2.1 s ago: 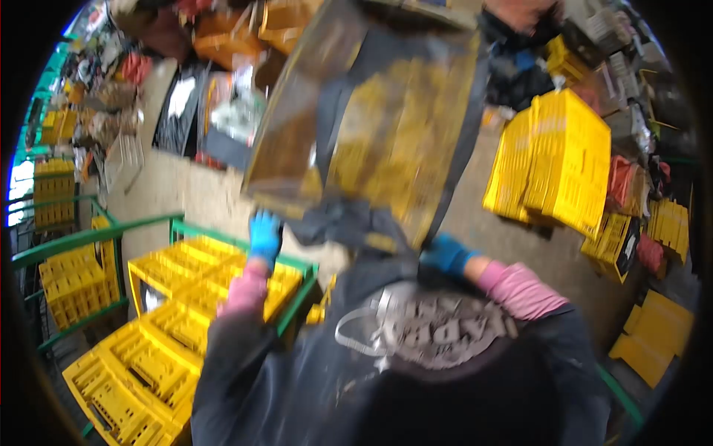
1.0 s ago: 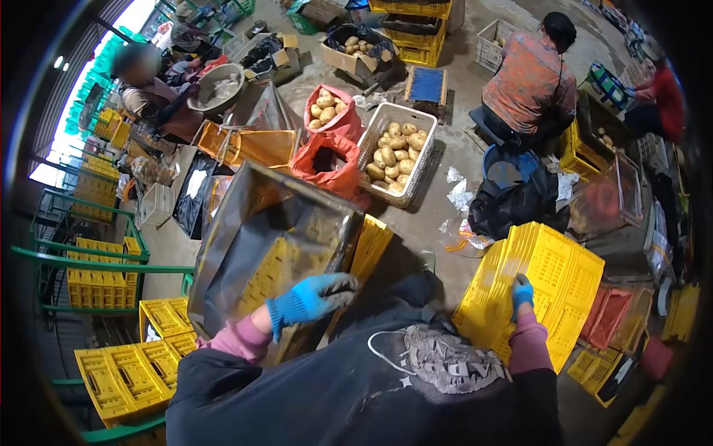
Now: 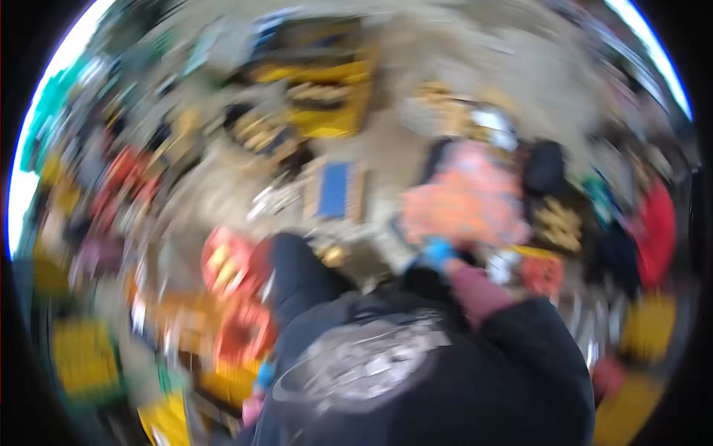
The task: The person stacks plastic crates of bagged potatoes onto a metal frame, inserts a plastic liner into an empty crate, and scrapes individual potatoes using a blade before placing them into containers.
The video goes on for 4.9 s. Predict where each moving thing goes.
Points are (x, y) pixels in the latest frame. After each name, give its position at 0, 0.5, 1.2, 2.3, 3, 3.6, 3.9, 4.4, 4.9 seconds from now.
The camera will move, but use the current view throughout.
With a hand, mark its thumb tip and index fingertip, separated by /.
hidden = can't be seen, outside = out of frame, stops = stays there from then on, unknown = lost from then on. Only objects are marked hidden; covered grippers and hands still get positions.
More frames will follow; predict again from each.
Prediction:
yellow crate with dirty black plastic liner: (314, 50) (314, 50) (314, 50) (314, 50) (317, 47) (325, 52) (317, 48) (236, 88) (195, 170)
left hand: (284, 350)/(285, 351) (256, 246)/(258, 247) (205, 189)/(207, 187) (240, 142)/(240, 145) (233, 184)/(235, 187) (272, 51)/(268, 53) (261, 48)/(259, 49) (221, 150)/(217, 153) (238, 187)/(239, 187)
right hand: (419, 254)/(418, 246) (395, 203)/(395, 202) (362, 150)/(364, 150) (326, 89)/(326, 91) (337, 49)/(347, 43) (384, 64)/(394, 66) (388, 63)/(400, 64) (286, 37)/(288, 32) (179, 121)/(176, 119)

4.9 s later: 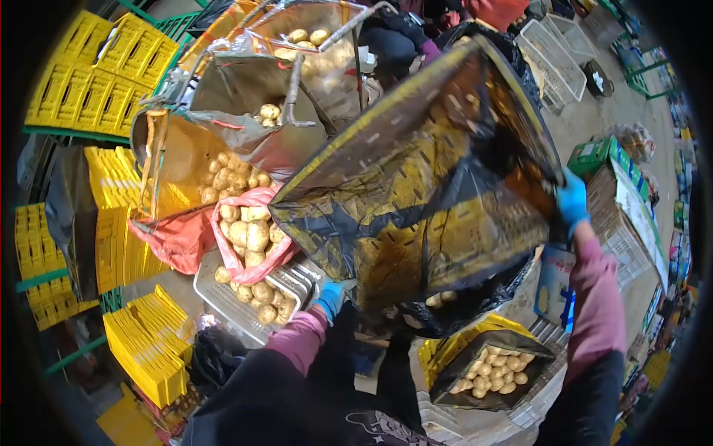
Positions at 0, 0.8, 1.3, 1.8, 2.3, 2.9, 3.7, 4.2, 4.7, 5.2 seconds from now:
yellow crate with dirty black plastic liner: (418, 190) (391, 187) (402, 192) stops
round potato: hidden hidden hidden hidden hidden (449, 313) (457, 293) (435, 333) stops
left hand: (353, 281)/(353, 282) (376, 235)/(381, 238) (354, 342)/(354, 335) (379, 322)/(383, 312) (390, 324)/(392, 320) (412, 273)/(417, 275) (426, 285)/(436, 276) (433, 341)/(442, 329) (434, 328)/(443, 320) (434, 343)/(439, 326)
right hand: (542, 183)/(550, 173) (441, 329)/(447, 317) (413, 326)/(415, 314) (435, 320)/(436, 311) (460, 336)/(465, 329) (448, 315)/(451, 307) (468, 296)/(457, 279) (447, 337)/(427, 330) (446, 337)/(428, 329) (444, 342)/(433, 328)

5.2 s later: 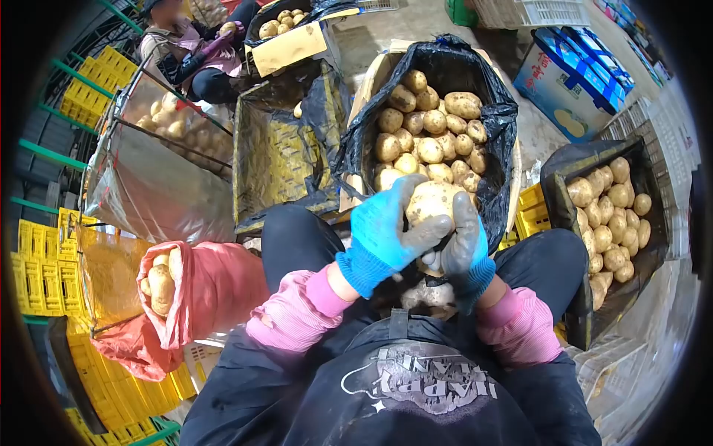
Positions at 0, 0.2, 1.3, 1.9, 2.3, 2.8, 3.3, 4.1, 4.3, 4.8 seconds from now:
round potato: (432, 207) (434, 217) (436, 179) (433, 186) (423, 186) (270, 118) (304, 199) hidden hidden hidden
large potato with dirt patch: (387, 147) (387, 147) (387, 147) (387, 147) (387, 147) (387, 147) (382, 139) (454, 243) (413, 268) (261, 215)
left hand: (442, 219)/(418, 183) (430, 205)/(418, 187) (440, 201)/(419, 156) (438, 221)/(423, 152) (397, 176)/(414, 156) (282, 134)/(274, 101) (294, 177)/(289, 167) (442, 261)/(441, 212) (424, 264)/(410, 228) (253, 217)/(263, 210)
right hand: (463, 200)/(422, 205) (462, 207)/(424, 203) (470, 189)/(447, 174) (464, 197)/(452, 161) (448, 200)/(440, 163) (455, 114)/(451, 103) (378, 153)/(388, 129) (426, 250)/(465, 202) (413, 248)/(420, 225) (375, 297)/(375, 294)

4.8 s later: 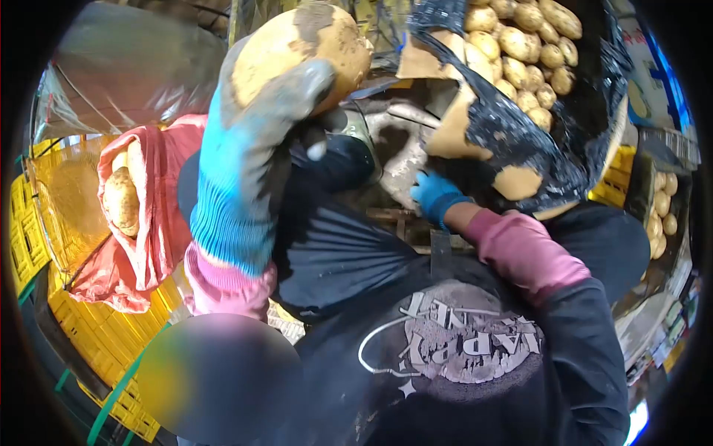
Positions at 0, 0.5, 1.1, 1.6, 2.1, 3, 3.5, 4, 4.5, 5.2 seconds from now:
large potato with dirt patch: (301, 61) (282, 30) (365, 32) (456, 95) hidden (550, 148) (580, 212) (590, 213) (599, 206) (581, 201)
knife with wooden handle: hidden hidden hidden hidden (424, 200) (556, 157) (621, 190) (636, 200) (634, 195) (579, 208)
left hand: (298, 58)/(308, 51) (279, 68)/(218, 11) unknown
right hand: (417, 198)/(417, 194) (407, 192)/(408, 189) (426, 209)/(425, 203) (433, 214)/(433, 206) (436, 220)/(437, 215) (547, 207)/(556, 163) (585, 248)/(563, 159) (614, 198)/(607, 177) (595, 244)/(607, 154) (597, 178)/(561, 148)

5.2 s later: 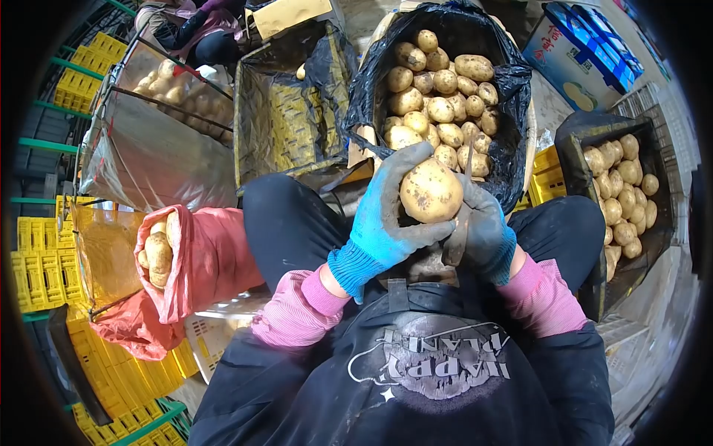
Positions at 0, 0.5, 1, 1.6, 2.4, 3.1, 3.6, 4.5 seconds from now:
large potato with dirt patch: (431, 191) (427, 192) (324, 99) hidden hidden hidden hidden hidden
small potato: (399, 79) (399, 79) (399, 79) (399, 79) (232, 64) (66, 273) hidden hidden
large oval muddy potato: (404, 138) (404, 138) (404, 138) (404, 138) (404, 138) (404, 138) (404, 138) (411, 94)
knife with wooden handle: (463, 203) (455, 206) (542, 153) (562, 99) hidden hidden (536, 83) (504, 52)
left hand: (445, 229)/(420, 151) (440, 231)/(437, 172) (329, 91)/(325, 74) (408, 53)/(411, 46) (202, 63)/(205, 35) (51, 290)/(56, 271) (200, 71)/(205, 50) (454, 54)/(437, 51)
right hand: (466, 174)/(428, 169) (456, 179)/(419, 179) (548, 111)/(529, 115) (557, 97)/(538, 98) (514, 127)/(497, 111) (475, 134)/(465, 129) (526, 67)/(512, 66) (488, 52)/(483, 55)

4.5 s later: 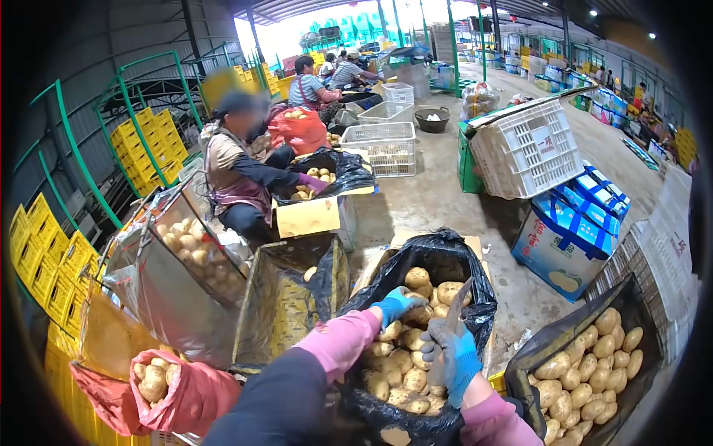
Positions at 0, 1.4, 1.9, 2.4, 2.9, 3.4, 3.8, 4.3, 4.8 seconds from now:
large oval muddy potato: (389, 328) (338, 380) (344, 379) (349, 375) (344, 373) (361, 388) (358, 386) (350, 388) (354, 397)
knife with wooden handle: (452, 318) (348, 404) (369, 395) (364, 397) (354, 405) (386, 391) (375, 392) (365, 410) (370, 413)
left hand: (424, 302)/(413, 293) (296, 376)/(331, 377) (314, 386)/(328, 370) (316, 379)/(348, 378) (305, 383)/(337, 374) (354, 434)/(331, 378) (354, 421)/(328, 380) (343, 423)/(334, 389) (346, 432)/(338, 393)
right hand: (435, 323)/(435, 321) (364, 425)/(363, 389) (375, 421)/(378, 381) (373, 421)/(376, 391) (371, 426)/(375, 409) (363, 422)/(380, 385) (373, 421)/(387, 394) (379, 438)/(381, 419) (377, 440)/(375, 402)

